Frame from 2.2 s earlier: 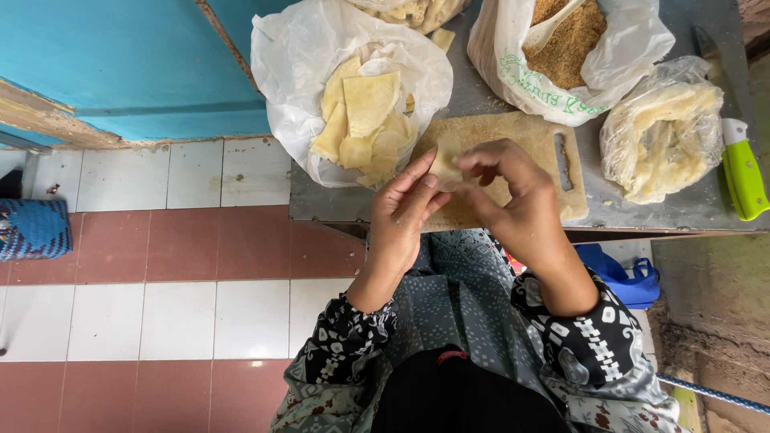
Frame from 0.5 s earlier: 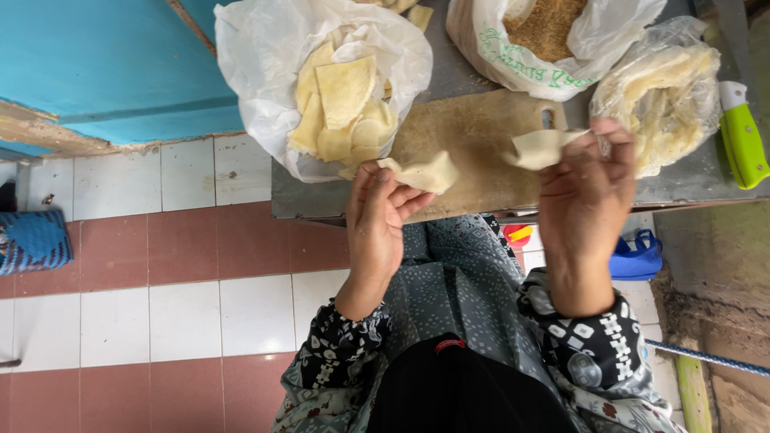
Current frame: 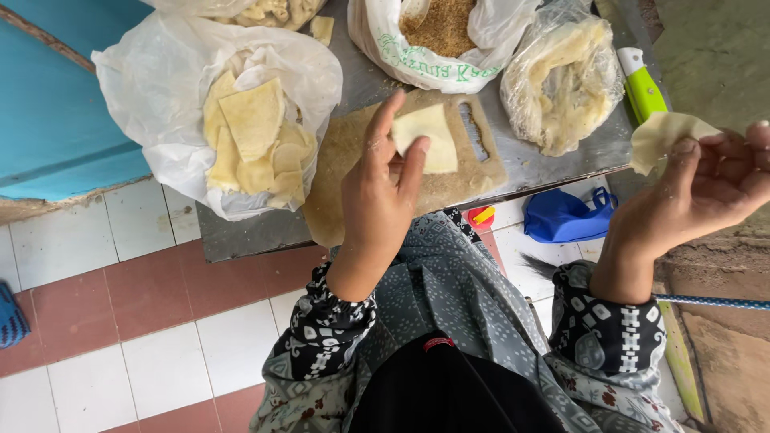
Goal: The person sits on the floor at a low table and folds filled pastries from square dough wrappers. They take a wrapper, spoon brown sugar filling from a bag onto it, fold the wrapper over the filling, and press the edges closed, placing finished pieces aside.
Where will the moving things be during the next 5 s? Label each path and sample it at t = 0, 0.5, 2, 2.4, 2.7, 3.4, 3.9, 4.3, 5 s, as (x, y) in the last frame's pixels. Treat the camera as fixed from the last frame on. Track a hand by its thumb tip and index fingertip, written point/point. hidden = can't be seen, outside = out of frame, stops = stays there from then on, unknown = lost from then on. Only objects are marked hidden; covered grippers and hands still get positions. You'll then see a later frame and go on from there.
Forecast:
square dough wrapper: (427, 138) (370, 167) (373, 162) (399, 173) (407, 168) (409, 172) (392, 182) (372, 190) (365, 194)
thin pale dough wrapper: (665, 140) (470, 68) hidden hidden hidden hidden hidden hidden hidden
left hand: (419, 146)/(396, 110) (357, 158)/(329, 114) (348, 148)/(355, 144) (397, 162)/(394, 154) (394, 160)/(389, 136) (396, 164)/(387, 124) (382, 186)/(354, 132) (367, 191)/(352, 171) (368, 190)/(355, 181)
right hand: (684, 146)/(742, 131) (494, 71)/(518, 50) (410, 154)/(413, 93) (560, 144)/(553, 116) (550, 168)/(548, 149) (568, 185)/(552, 155) (485, 198)/(445, 174) (424, 191)/(376, 155) (383, 206)/(370, 164)

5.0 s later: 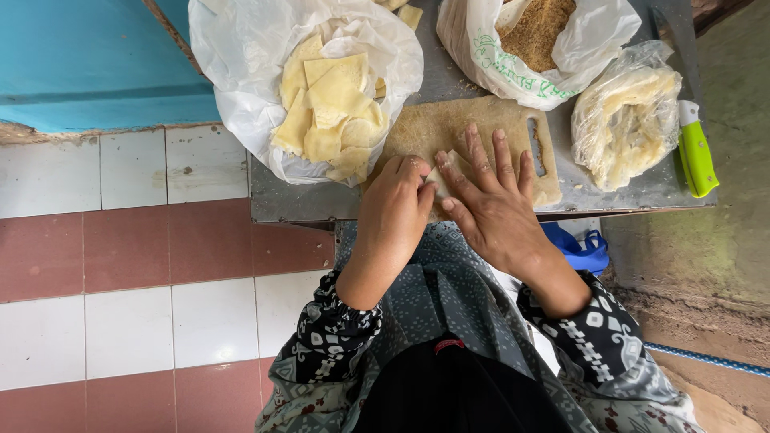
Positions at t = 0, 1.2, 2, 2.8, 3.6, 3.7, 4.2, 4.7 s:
white plastic spoon: (514, 12) (519, 3) (519, 16) (550, 35) (563, 54) (569, 53) (568, 50) (539, 119)
square dough wrapper: (437, 186) (452, 181) stops
left hand: (433, 184)/(424, 172) (441, 177)/(428, 177) (427, 176)/(421, 156) (424, 183)/(417, 164) stops
right hand: (446, 202)/(439, 159) (557, 10)/outside outside (599, 5)/outside (626, 32)/(670, 3) (632, 33)/(679, 6) (620, 30)/(666, 2) (601, 102)/(640, 80)

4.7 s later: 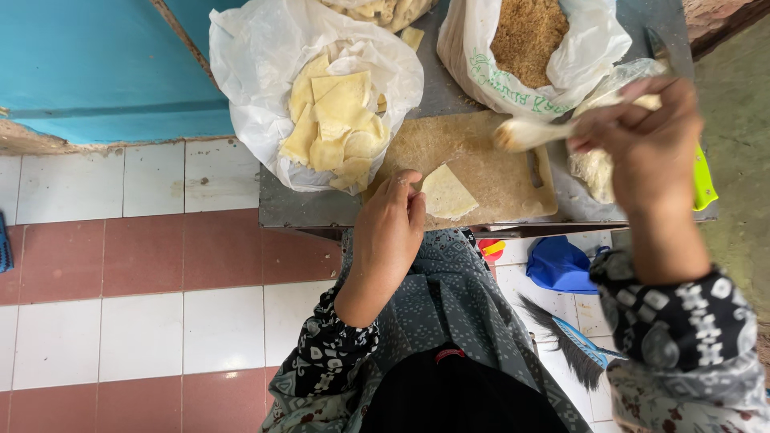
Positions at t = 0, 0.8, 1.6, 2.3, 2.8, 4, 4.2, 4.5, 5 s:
white plastic spoon: (535, 133) (461, 198) hidden hidden hidden hidden hidden hidden hidden
left hand: (419, 193)/(415, 176) (421, 198)/(416, 170) (432, 202)/(426, 174) (432, 203)/(428, 192) (431, 204)/(432, 194) (434, 203)/(430, 192) (431, 202)/(426, 192) (429, 187)/(421, 187) (430, 196)/(436, 179)
right hand: (594, 118)/(630, 96) (496, 205)/(521, 197) (584, 57)/(625, 19) (463, 195)/(487, 126) (450, 201)/(463, 145) (450, 205)/(469, 148) (448, 207)/(470, 147) (451, 196)/(480, 132) (446, 201)/(466, 144)

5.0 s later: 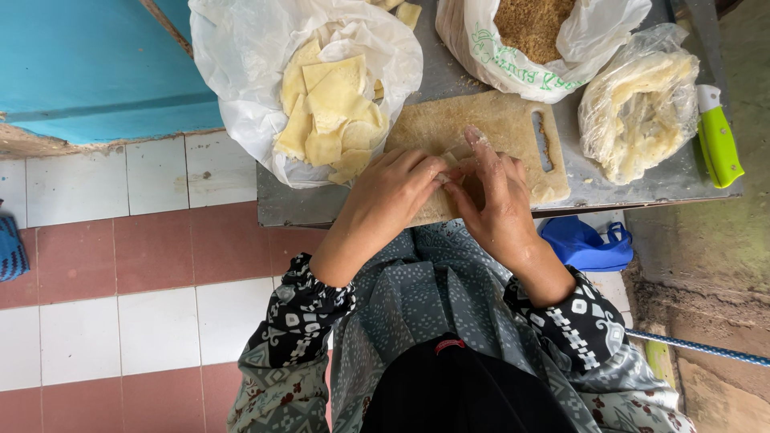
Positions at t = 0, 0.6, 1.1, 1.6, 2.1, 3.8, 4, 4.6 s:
left hand: (436, 186)/(441, 167) (434, 195)/(432, 186) (440, 198)/(446, 175) (439, 196)/(446, 170) (435, 196)/(444, 146) (319, 148)/(308, 127) (318, 149)/(313, 134) (329, 115)/(317, 113)
right hand: (453, 189)/(472, 129) (449, 205)/(478, 149) (455, 193)/(490, 145) (457, 191)/(484, 142) (474, 202)/(480, 150) outside (348, 107)/(289, 14) (416, 67)/outside

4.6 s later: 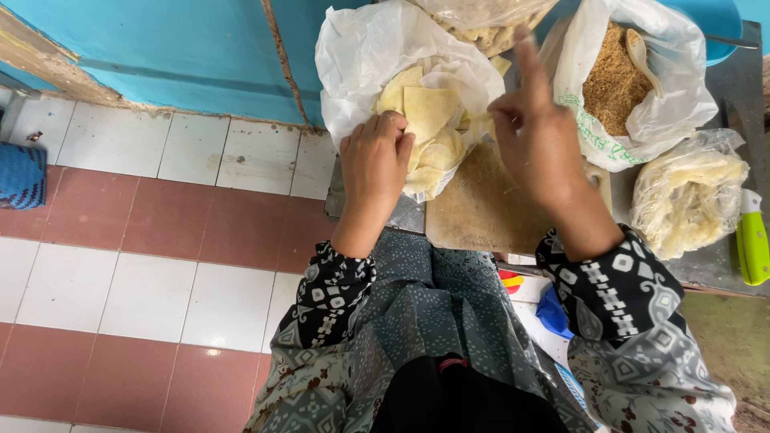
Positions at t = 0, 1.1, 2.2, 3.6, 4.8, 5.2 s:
pale angular dough wrapper: hidden (506, 200) (514, 255) (493, 211) stops
rounded dough wrapper: hidden hidden hidden (421, 171) (488, 155) (468, 169)
left hand: (411, 133)/(401, 129) (502, 194)/(509, 176) (516, 242)/(545, 198) (405, 185)/(404, 172) (418, 129)/(422, 109) (420, 131)/(423, 125)
right hand: (502, 112)/(528, 33) (533, 182)/(604, 97) (517, 259)/(539, 183) (446, 173)/(471, 102) (491, 154)/(507, 95) (489, 139)/(489, 98)

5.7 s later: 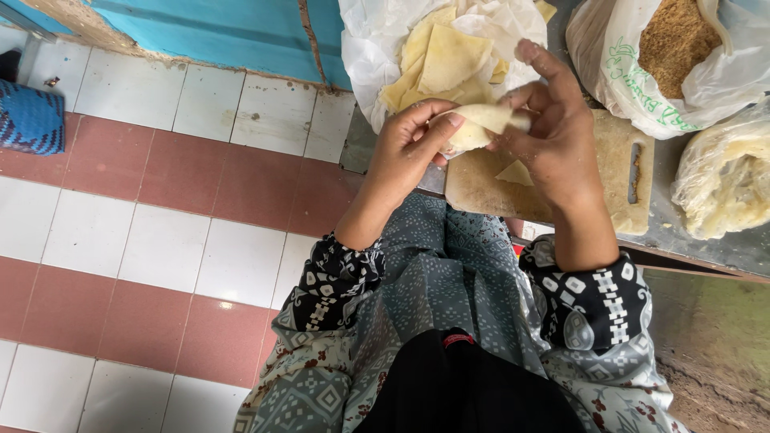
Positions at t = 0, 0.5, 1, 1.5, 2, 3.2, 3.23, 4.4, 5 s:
green-handled knife: hidden hidden hidden hidden hidden outside outside (665, 238) outside
rounded dough wrapper: (476, 123) (470, 144) (449, 91) hidden hidden hidden hidden hidden hidden
ragged dough wrapper piece: hidden hidden hidden (468, 161) (512, 190) (582, 184) (578, 183) (567, 175) (562, 177)
left hand: (460, 121)/(468, 119) (461, 132)/(469, 134) (422, 93)/(426, 81) (459, 147)/(459, 112) (481, 161)/(510, 191) (588, 178)/(579, 173) (581, 178)/(571, 174) (564, 169)/(563, 156) (564, 155)/(568, 140)
right hand: (494, 131)/(525, 50) (507, 129)/(522, 68) (508, 92)/(522, 34) (480, 154)/(487, 95) (534, 193)/(562, 149) outside outside (572, 290)/(587, 209) (766, 261)/outside

